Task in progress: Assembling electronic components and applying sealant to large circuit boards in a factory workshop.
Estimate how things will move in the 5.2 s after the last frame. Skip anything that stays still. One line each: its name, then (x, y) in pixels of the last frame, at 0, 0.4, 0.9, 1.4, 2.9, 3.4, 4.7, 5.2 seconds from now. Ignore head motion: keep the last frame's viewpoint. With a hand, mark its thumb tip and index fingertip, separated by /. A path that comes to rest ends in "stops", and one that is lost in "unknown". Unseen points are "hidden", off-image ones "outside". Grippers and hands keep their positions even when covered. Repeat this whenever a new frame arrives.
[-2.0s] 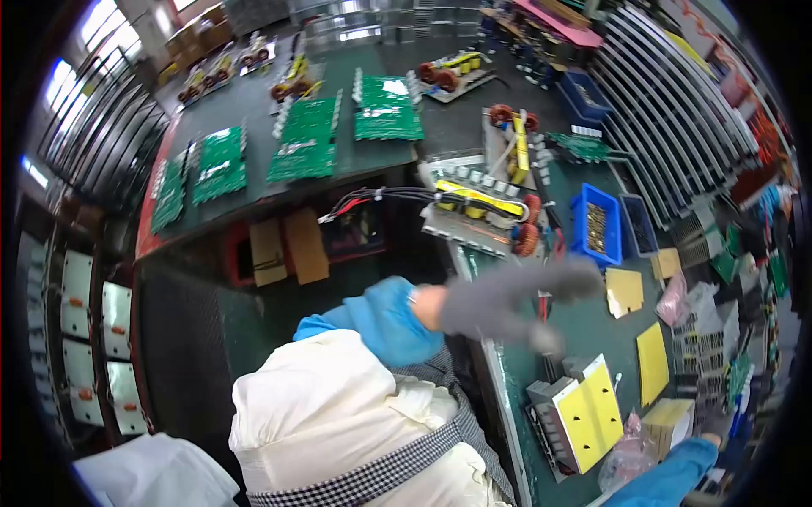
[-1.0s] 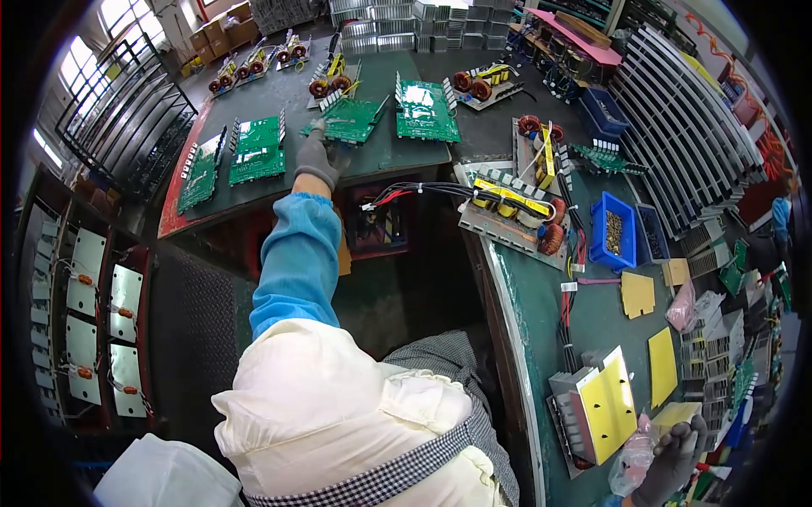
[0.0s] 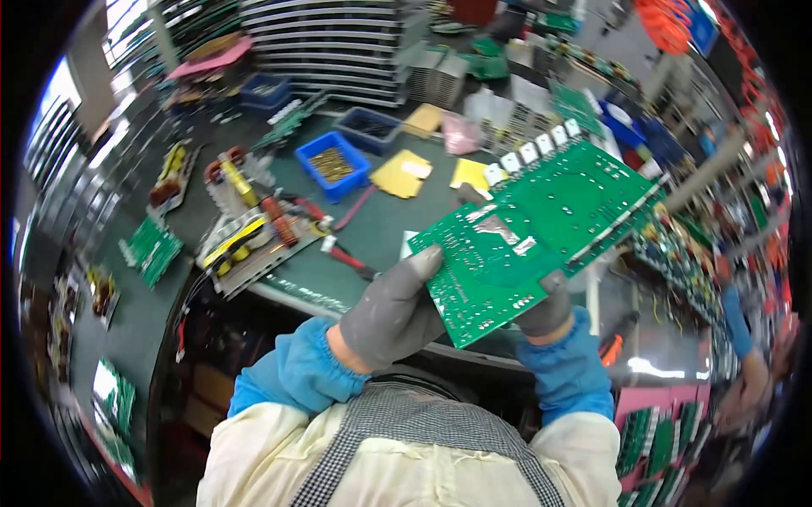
green circuit board with red capacitors: (533, 234) (601, 216) (568, 242) (484, 262) (478, 269) (490, 284) (459, 273) (453, 272)
left hand: (440, 247)/(488, 235) (453, 284)/(463, 253) (352, 224)/(349, 171) (432, 329)/(440, 217) (427, 324)/(436, 228) (423, 314)/(411, 241) (406, 319)/(398, 281) (413, 312)/(402, 282)
right hand: (543, 285)/(505, 215) (559, 287)/(525, 201) (589, 312)/(603, 219) (528, 304)/(511, 233) (489, 326)/(501, 239) (481, 291)/(477, 198) (468, 322)/(457, 222) (467, 324)/(459, 224)

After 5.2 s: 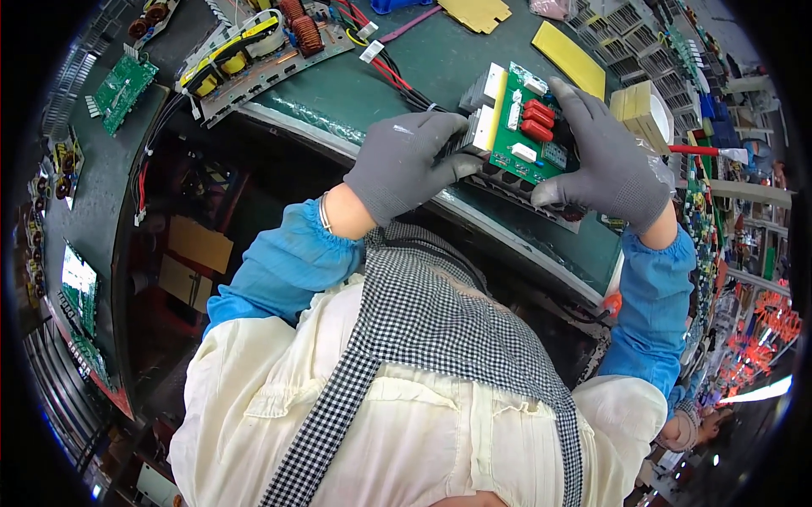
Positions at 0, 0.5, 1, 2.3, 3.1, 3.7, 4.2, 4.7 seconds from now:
red and black wire harness with white connector: (391, 72) (391, 72) (391, 72) (430, 68) (399, 70) (437, 86) (521, 99) (516, 111)
left hand: (468, 166)/(463, 122) (473, 164)/(465, 127) (471, 163)/(466, 126) (308, 54)/(401, 43) (327, 29)/(344, 22) (422, 48)/(435, 74) (515, 91)/(485, 97) (507, 104)/(477, 106)

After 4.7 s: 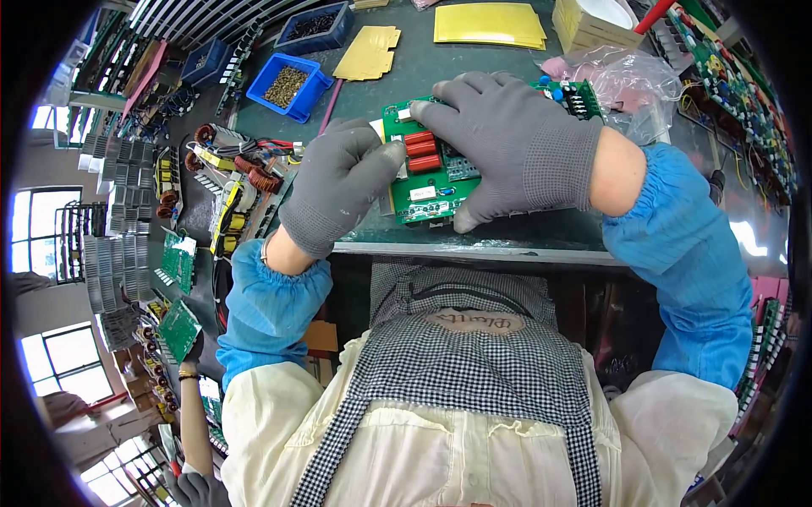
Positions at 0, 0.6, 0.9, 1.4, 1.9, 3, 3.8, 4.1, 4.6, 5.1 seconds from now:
green circuit board with red capacitors: (450, 155) (438, 160) (440, 164) (430, 159) (428, 175) (471, 149) stops
red and black wire harness with white connector: (398, 158) (399, 163) (399, 165) (399, 170) hidden (360, 169) (383, 166) (390, 163) (379, 167) (388, 166)
left hand: (396, 153)/(379, 170) (391, 146)/(374, 166) (404, 135)/(378, 155) (401, 165)/(390, 144) (385, 176)/(383, 149) (354, 188)/(357, 151) (373, 176)/(371, 159) (388, 170)/(387, 166) (377, 169)/(386, 160) (390, 186)/(401, 168)
right hand: (472, 211)/(429, 102) (468, 208)/(429, 106) (466, 205)/(429, 104) (460, 223)/(424, 102) (457, 204)/(424, 128) (471, 213)/(420, 107) (469, 209)/(420, 108) (474, 214)/(421, 112) (473, 219)/(422, 115) (468, 220)/(419, 118)

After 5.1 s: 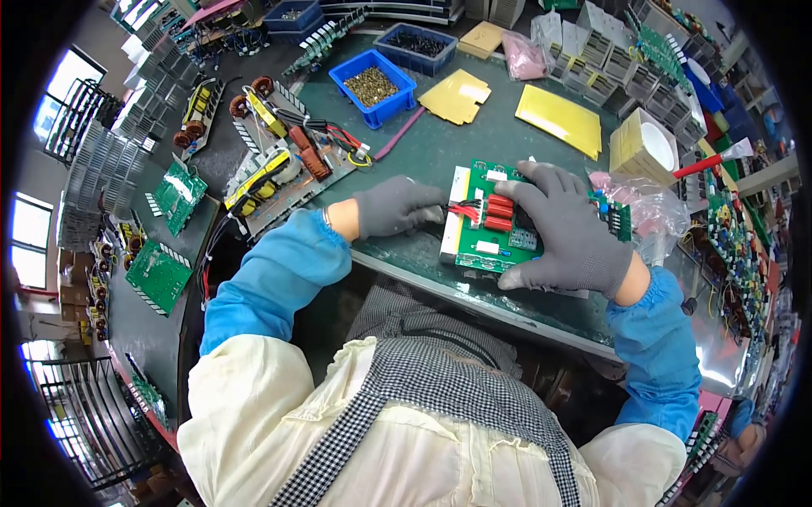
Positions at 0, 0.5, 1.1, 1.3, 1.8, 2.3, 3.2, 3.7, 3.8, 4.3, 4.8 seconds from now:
green circuit board with red capacitors: (520, 221) (562, 224) (547, 232) stops
orange and black electric screwdriver: (677, 325) (677, 325) (656, 335) (666, 335) hidden (682, 280) (705, 272) (721, 314) (718, 311) (717, 318) (705, 302)
notched yellow insulating sheet: (454, 96) (454, 96) (454, 96) (454, 96) (454, 96) (454, 96) (454, 96) (467, 99) (468, 99) (424, 149) (433, 205)
left hand: (439, 223)/(451, 211) (357, 92)/(358, 85) (374, 85)/(365, 80) (386, 64)/(378, 64) (384, 67)/(398, 65) (397, 177)/(425, 185) (410, 114)/(428, 117) (456, 102)/(435, 78) (459, 100)/(436, 76) (422, 128)/(434, 137) (429, 192)/(438, 194)
right hand: (508, 281)/(507, 184) (519, 285)/(540, 187) (666, 333)/(666, 316) (674, 345)/(678, 325) (785, 318)/(786, 298) (764, 337)/(768, 203) (755, 285)/(753, 225) (753, 345)/(761, 285) (752, 337)/(757, 279) (755, 347)/(755, 305) (759, 341)/(757, 279)

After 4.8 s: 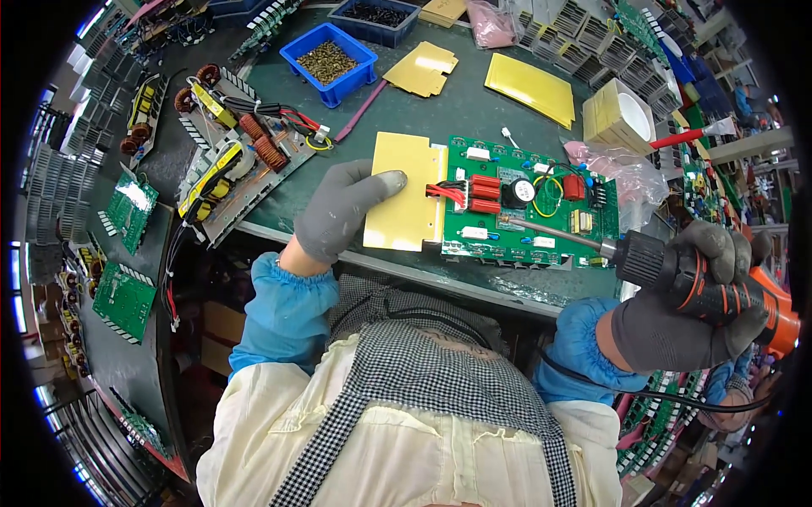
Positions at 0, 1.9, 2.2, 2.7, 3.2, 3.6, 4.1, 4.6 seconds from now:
orange and black electric screwdriver: (704, 285) (501, 2) (514, 22) (632, 159) (637, 167) (672, 182) (628, 211) (630, 209)
left hand: (398, 176)/(405, 176) (334, 165)/(350, 148) (331, 161)/(345, 137) (398, 200)/(387, 183) (411, 204)/(390, 194) (416, 261)/(375, 132) (415, 214)/(435, 238) (411, 218)/(431, 232)
right hand: (755, 323)/(750, 261) (503, 6)/outside (696, 23)/outside (773, 185)/(679, 4) (723, 168)/(656, 32) (760, 196)/(714, 80) (718, 246)/(692, 93) (711, 233)/(686, 92)

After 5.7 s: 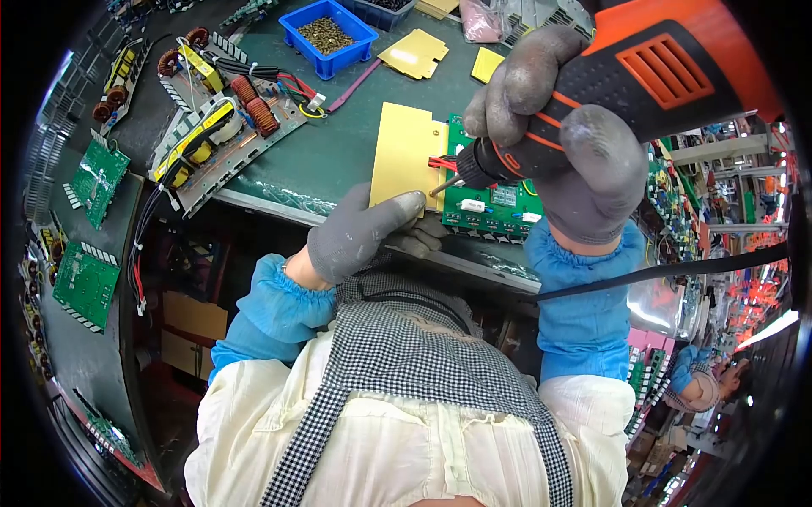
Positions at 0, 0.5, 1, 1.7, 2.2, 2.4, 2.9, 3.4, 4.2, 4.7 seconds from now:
green circuit board with red capacitors: (501, 196) (501, 196) (501, 196) (501, 196) (519, 176) (516, 180) (494, 163) (470, 160) (460, 156) (489, 159)
aluminium heatsink assembly with yellow top: hidden (494, 232) (494, 232) (494, 232) (490, 230) (488, 232) (457, 207) (463, 188) (471, 155) (497, 162)
orange and black electric screwdriver: (615, 89) (720, 223) (642, 330) (598, 265) (605, 258) stops
notched yellow insulating sheet: (409, 156) (411, 154) (411, 154) (391, 159) (404, 151) (405, 157) (387, 104) (441, 57) (509, 79) (509, 79)
left hand: (419, 195)/(433, 198) (419, 184)/(430, 201) (397, 183)/(401, 216) (403, 216)/(400, 209) (407, 226)/(402, 204) (412, 230)/(408, 208) (373, 165)/(374, 152) (356, 79)/(348, 52) (468, 96)/(470, 87) (507, 152)/(494, 72)
right hand: (579, 140)/(521, 80) (758, 259)/(717, 139) (633, 304)/(651, 289) (613, 265)/(614, 247) (542, 245)/(547, 217) (534, 242)/(540, 222) (522, 244)/(528, 223) (501, 232)/(528, 192) (458, 277)/(455, 238) (499, 247)/(505, 221)

